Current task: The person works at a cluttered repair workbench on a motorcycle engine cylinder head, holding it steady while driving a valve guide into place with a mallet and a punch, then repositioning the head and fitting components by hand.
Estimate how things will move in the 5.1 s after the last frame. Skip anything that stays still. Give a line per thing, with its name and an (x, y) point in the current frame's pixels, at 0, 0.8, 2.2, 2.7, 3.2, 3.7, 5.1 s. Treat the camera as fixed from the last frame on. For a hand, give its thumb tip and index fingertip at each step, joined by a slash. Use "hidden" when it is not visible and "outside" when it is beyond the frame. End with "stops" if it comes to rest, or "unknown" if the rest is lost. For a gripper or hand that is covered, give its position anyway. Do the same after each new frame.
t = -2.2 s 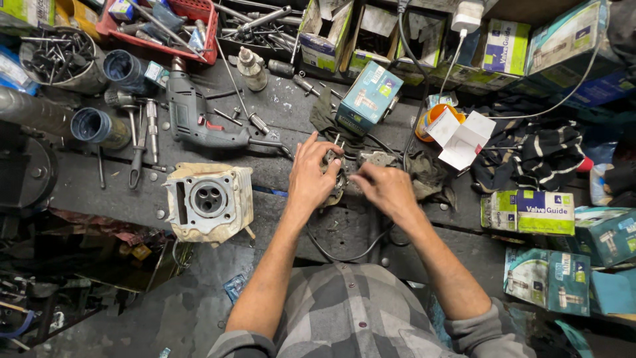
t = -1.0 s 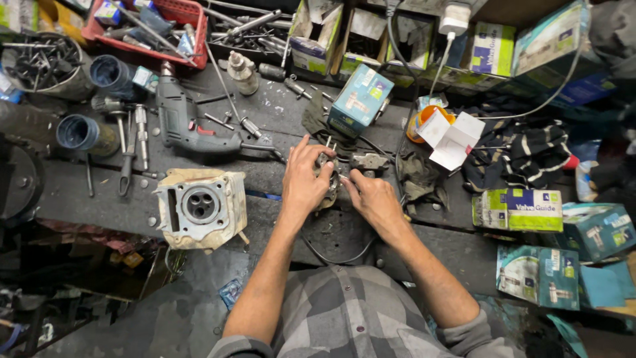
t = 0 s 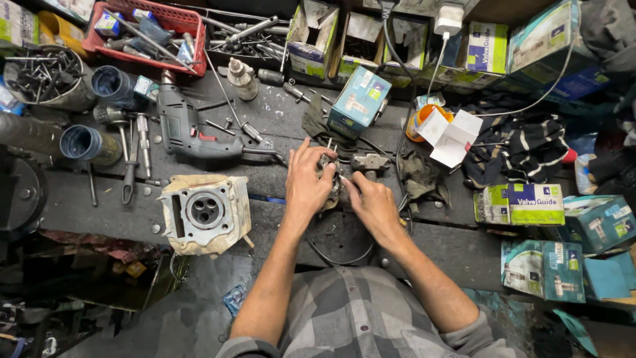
grimy motorcycle cylinder head: (329, 182) (330, 184) (327, 187) (326, 193) stops
thin metal scraper tool: (343, 178) (343, 187) (336, 197) (330, 214) (330, 212) (335, 207) (336, 208)
left hand: (332, 166)/(331, 156) (327, 154)/(332, 155) (341, 177)/(339, 167) (345, 187)/(345, 177) stops
right hand: (343, 182)/(354, 185) (340, 183)/(345, 189) (338, 202)/(347, 200) (332, 217)/(337, 219) (334, 215)/(341, 220) (336, 211)/(345, 210) (337, 212)/(348, 210)

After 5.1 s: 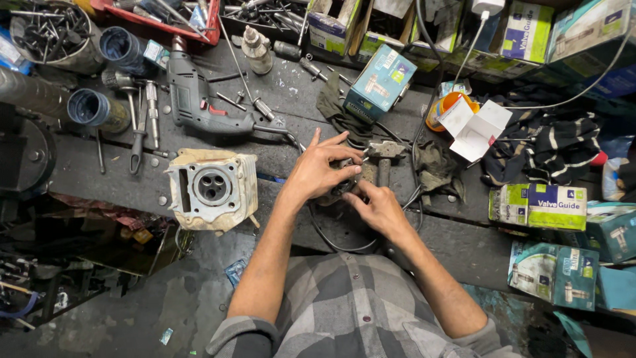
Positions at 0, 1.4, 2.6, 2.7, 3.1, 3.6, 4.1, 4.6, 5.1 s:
grimy motorcycle cylinder head: (339, 178) (343, 171) (355, 189) stops
thin metal scraper tool: (346, 194) (384, 187) (367, 180) (364, 190) (364, 193) (369, 181) (368, 184) (365, 181) (415, 169)
left hand: (357, 172)/(359, 162) (347, 167)/(336, 148) (358, 226)/(334, 166) (359, 226)/(334, 166) (359, 226)/(335, 166) (359, 225)/(334, 165) (360, 225)/(332, 164) (363, 224)/(333, 168) (357, 164)/(349, 160)
right hand: (346, 198)/(358, 197) (378, 192)/(379, 185) (371, 190)/(373, 183) (371, 191)/(374, 186) (371, 195)/(377, 188) (371, 192)/(375, 184) (370, 185)/(375, 178) (367, 185)/(372, 180) (400, 178)/(404, 165)

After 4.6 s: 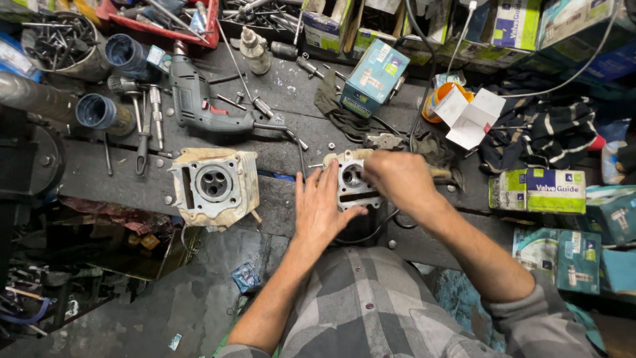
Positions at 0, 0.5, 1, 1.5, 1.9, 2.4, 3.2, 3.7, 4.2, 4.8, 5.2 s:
grimy motorcycle cylinder head: (355, 180) (355, 183) (333, 154) (338, 160) (329, 155) stops
thin metal scraper tool: (364, 173) (412, 159) (366, 177) (345, 180) (341, 163) (344, 152) (342, 152) (344, 155) (339, 167) stops
left hand: (364, 216)/(332, 161) (356, 157)/(348, 154) (342, 145)/(327, 136) (352, 149)/(346, 135) (341, 126)/(335, 116) stops
right hand: (366, 177)/(371, 172) (398, 168)/(402, 155) (368, 181)/(372, 175) (347, 178)/(354, 174) (345, 167)/(350, 165) (344, 160)/(354, 160) stops

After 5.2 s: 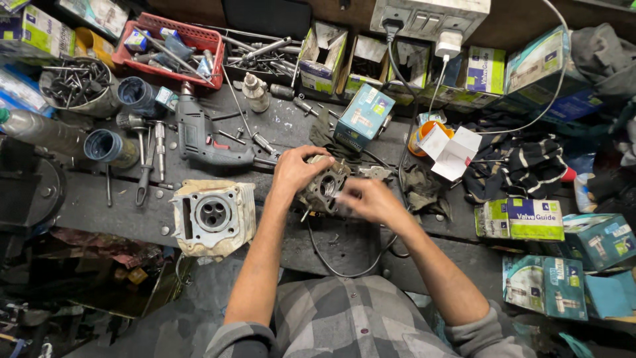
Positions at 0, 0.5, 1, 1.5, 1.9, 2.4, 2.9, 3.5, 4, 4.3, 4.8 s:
thin metal scraper tool: (338, 197) (340, 195) (342, 187) (335, 198) (334, 198) (339, 183) (336, 198) (335, 194) (336, 188) (342, 207) (335, 195)
right hand: (341, 193)/(349, 192) (338, 197)/(346, 195) (340, 192)/(349, 190) (340, 198)/(347, 195) (339, 197)/(349, 196) (340, 192)/(351, 191) (340, 195)/(350, 192) (337, 197)/(345, 193) (340, 193)/(344, 186) (344, 219)/(350, 211) (338, 199)/(348, 193)

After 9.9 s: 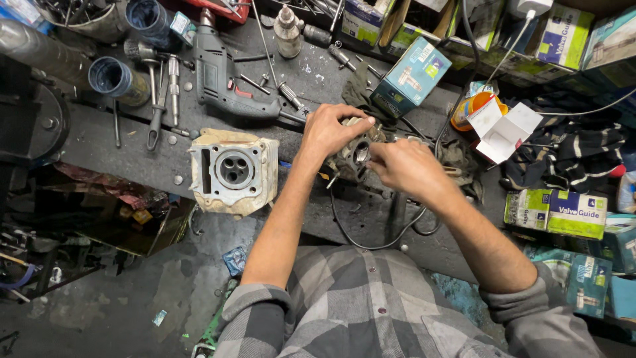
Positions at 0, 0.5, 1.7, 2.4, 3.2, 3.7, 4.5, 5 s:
thin metal scraper tool: (368, 162) (367, 167) (374, 151) (384, 149) (374, 159) (374, 159) (373, 154) (377, 155)
right hand: (369, 164)/(378, 159) (369, 169)/(379, 163) (374, 156)/(385, 154) (386, 148)/(394, 148) (378, 157)/(388, 159) (376, 162)/(386, 163) (381, 164)/(386, 161) (377, 159)/(388, 158)

